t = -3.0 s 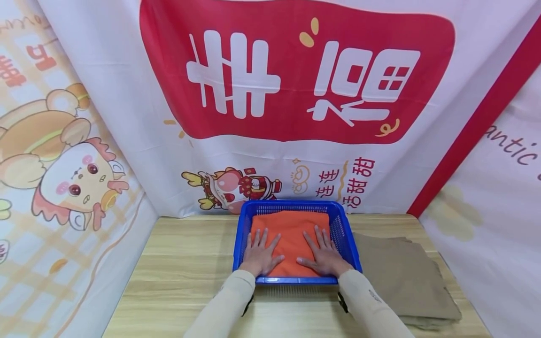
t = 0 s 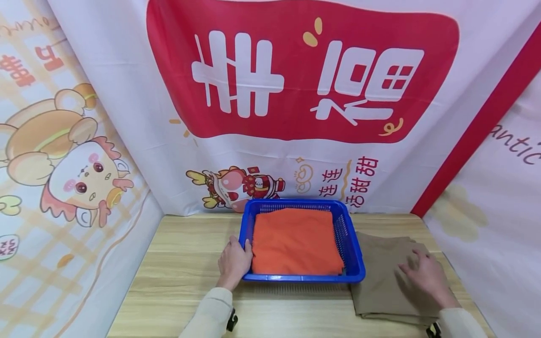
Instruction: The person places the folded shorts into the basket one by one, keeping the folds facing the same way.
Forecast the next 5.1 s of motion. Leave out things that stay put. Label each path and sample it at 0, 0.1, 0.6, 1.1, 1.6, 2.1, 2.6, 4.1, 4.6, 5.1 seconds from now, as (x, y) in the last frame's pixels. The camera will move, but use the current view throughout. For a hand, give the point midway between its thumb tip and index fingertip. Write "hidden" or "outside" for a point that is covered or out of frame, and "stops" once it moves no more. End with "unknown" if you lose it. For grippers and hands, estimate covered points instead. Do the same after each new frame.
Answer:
folded khaki shorts: (397, 276) (397, 276) (398, 276) (397, 278) (396, 292) (393, 301) (392, 301) (391, 302) (390, 306) (390, 306)
left hand: (240, 242) (240, 242) (240, 242) (241, 242) (240, 242) (240, 243) (240, 243) (237, 280) (294, 296) (330, 293)
right hand: (401, 255) (406, 256) (414, 268) (413, 273) (413, 282) (414, 293) (413, 295) (412, 297) stops

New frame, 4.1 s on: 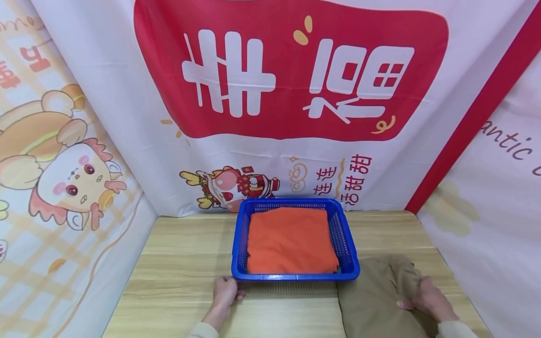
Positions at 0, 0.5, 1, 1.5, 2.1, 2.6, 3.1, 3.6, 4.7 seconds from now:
folded khaki shorts: (385, 299) (384, 302) (383, 303) (381, 305) (383, 306) (399, 306) (401, 299) (360, 267) (295, 226)
left hand: (233, 280) (289, 295) (325, 291) (340, 289) (344, 296) (370, 310) (366, 280) (317, 240) (258, 212)
right hand: (406, 293) (406, 296) (407, 297) (405, 298) (405, 303) (419, 301) (426, 283) (394, 256) (326, 213)

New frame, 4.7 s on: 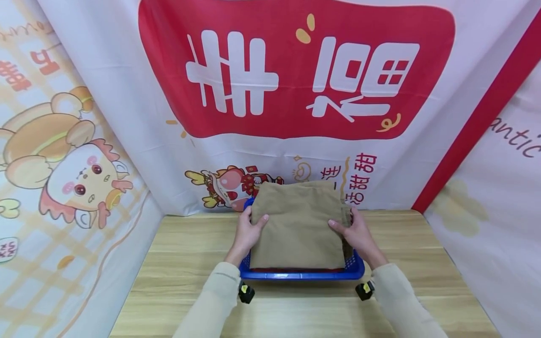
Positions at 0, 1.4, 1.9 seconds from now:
folded khaki shorts: (298, 225) (294, 234) (294, 237)
left hand: (262, 212) (277, 226) (279, 235)
right hand: (330, 212) (300, 233) unknown

